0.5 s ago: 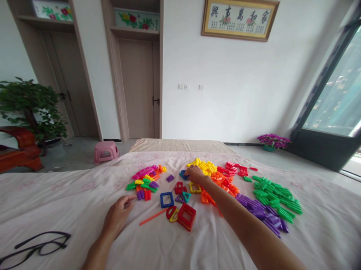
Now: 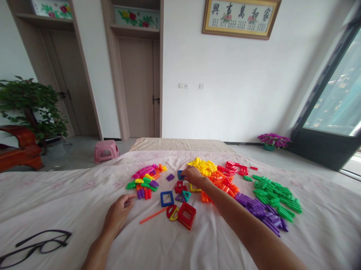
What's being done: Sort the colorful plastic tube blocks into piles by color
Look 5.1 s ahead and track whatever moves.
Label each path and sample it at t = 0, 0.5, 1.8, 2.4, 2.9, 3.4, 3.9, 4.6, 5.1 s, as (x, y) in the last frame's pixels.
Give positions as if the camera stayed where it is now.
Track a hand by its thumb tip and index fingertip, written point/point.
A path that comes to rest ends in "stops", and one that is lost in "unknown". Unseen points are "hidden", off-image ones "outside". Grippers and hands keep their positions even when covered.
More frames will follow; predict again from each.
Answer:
blue square frame: (167, 198) (167, 198) (167, 198) (167, 198) (167, 198) (182, 168) (181, 169) (184, 170) (184, 170)
right hand: (184, 179)/(183, 178) (184, 172)/(184, 170) (185, 168)/(182, 168) (185, 175)/(184, 175) (172, 189)/(168, 184) (184, 168)/(181, 167) (180, 170)/(182, 167) (193, 189)/(193, 189) (185, 200)/(184, 192)

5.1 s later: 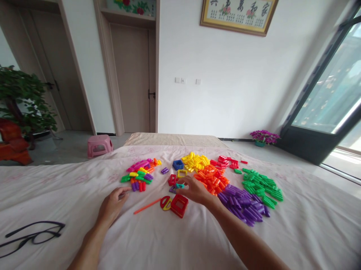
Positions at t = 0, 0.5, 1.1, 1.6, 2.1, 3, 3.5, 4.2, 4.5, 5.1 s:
stack of red square frames: (179, 205) (185, 193) (184, 191) (184, 190) (187, 192) stops
purple tube block: (165, 170) (165, 170) (165, 170) (165, 170) (165, 170) (165, 170) (165, 170) (192, 176) (225, 182) hidden
purple triple tube block: hidden hidden (149, 177) (157, 184) (157, 185) (156, 204) stops
green double tube block: hidden hidden hidden hidden (146, 186) (145, 203) (145, 214) stops
pink plastic toy piece: (140, 165) (140, 165) (140, 165) (150, 172) (152, 174) stops
left hand: (128, 193)/(130, 190) (127, 195)/(130, 191) (131, 168)/(130, 164) (145, 176)/(147, 172) (167, 164)/(168, 161) unknown
right hand: (179, 191)/(178, 184) (185, 198)/(184, 183) (186, 192)/(181, 186) (186, 190)/(182, 188) (188, 188)/(184, 188) (185, 194)/(180, 192) (174, 198)/(170, 196) (194, 182)/(194, 179) (231, 188)/(229, 184) (165, 202)/(161, 196)

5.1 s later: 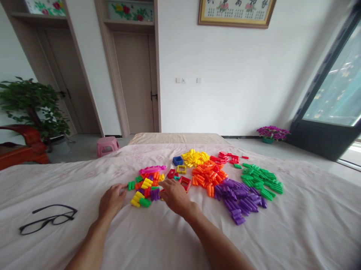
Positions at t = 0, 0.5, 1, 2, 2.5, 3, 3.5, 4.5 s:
purple triple tube block: (155, 194) (166, 183) hidden hidden hidden hidden hidden hidden
green tube block: (155, 188) (155, 188) (155, 188) (156, 189) (225, 160) hidden hidden hidden
green double tube block: (145, 202) (145, 202) (145, 202) (145, 202) (145, 202) (145, 202) (144, 201) (233, 163)
left hand: (124, 189)/(126, 186) (124, 189)/(126, 185) (124, 189)/(127, 185) (125, 188)/(127, 185) (124, 189)/(126, 186) (125, 189)/(127, 186) (133, 186)/(135, 189) unknown
right hand: (161, 192)/(159, 187) (167, 186)/(165, 182) unknown

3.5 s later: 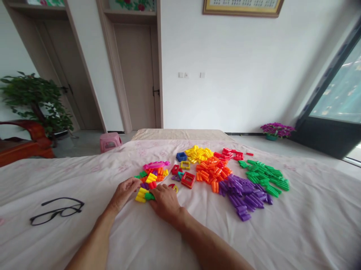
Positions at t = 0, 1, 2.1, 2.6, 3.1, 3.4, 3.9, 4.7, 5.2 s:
green double tube block: (149, 196) (240, 159) (240, 165) stops
small yellow tube block: (166, 173) (166, 173) (165, 176) (168, 176) (187, 151) hidden hidden hidden hidden
yellow triple tube block: (151, 178) (151, 178) (151, 178) (151, 178) (151, 178) (151, 178) (156, 172) hidden hidden
yellow triple tube block: (142, 195) (142, 195) (142, 195) (142, 195) (142, 195) (142, 195) (142, 195) (142, 195) (149, 183)
right hand: (150, 202)/(150, 195) (237, 157)/(238, 158) (167, 178)/(166, 174) (171, 179)/(168, 175) (186, 154)/(184, 150) (157, 178)/(156, 175) (157, 175)/(157, 173) (157, 179)/(155, 177) (149, 188)/(150, 182)

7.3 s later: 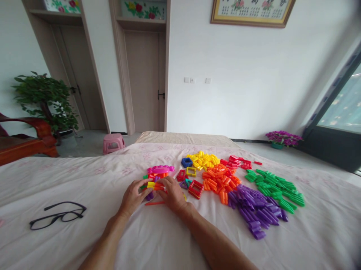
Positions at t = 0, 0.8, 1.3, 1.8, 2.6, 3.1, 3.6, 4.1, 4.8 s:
red tube block: (166, 193) (166, 193) (166, 193) (186, 181) (218, 167) (228, 163) (247, 159) hidden hidden
orange tube block: (159, 187) (217, 165) hidden hidden hidden hidden hidden hidden hidden
left hand: (151, 187)/(151, 180) (136, 179)/(138, 177) (137, 184)/(139, 182) (137, 184)/(140, 183) (138, 184)/(141, 183) (138, 184)/(141, 183) (138, 184)/(141, 183) (143, 186)/(147, 181) (143, 186)/(148, 183)
right hand: (158, 190)/(156, 184) (218, 165)/(217, 163) (177, 183)/(177, 183) (177, 183)/(176, 180) (210, 165)/(205, 163) (224, 166)/(225, 163) (243, 161)/(242, 159) (184, 177)/(180, 178) (171, 175)/(169, 171)

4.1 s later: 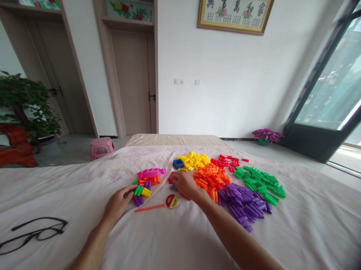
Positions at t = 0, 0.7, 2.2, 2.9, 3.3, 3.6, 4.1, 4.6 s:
orange double tube block: (153, 181) (153, 181) (152, 185) (205, 162) hidden hidden hidden hidden
small orange tube block: hidden hidden (147, 178) (147, 178) (147, 178) (147, 178) (147, 174) (195, 160)
left hand: (133, 192)/(137, 186) (133, 191)/(138, 188) (130, 191)/(136, 188) (130, 192)/(135, 189) (125, 190)/(130, 187) (122, 190)/(127, 186) (124, 189)/(129, 187) (125, 190)/(129, 189)
right hand: (175, 179)/(171, 180) (162, 177)/(160, 174) (152, 189)/(152, 181) (204, 164)/(206, 158) (181, 165)/(177, 163) (156, 179)/(149, 176) (149, 175)/(149, 174) (196, 161)/(196, 159)

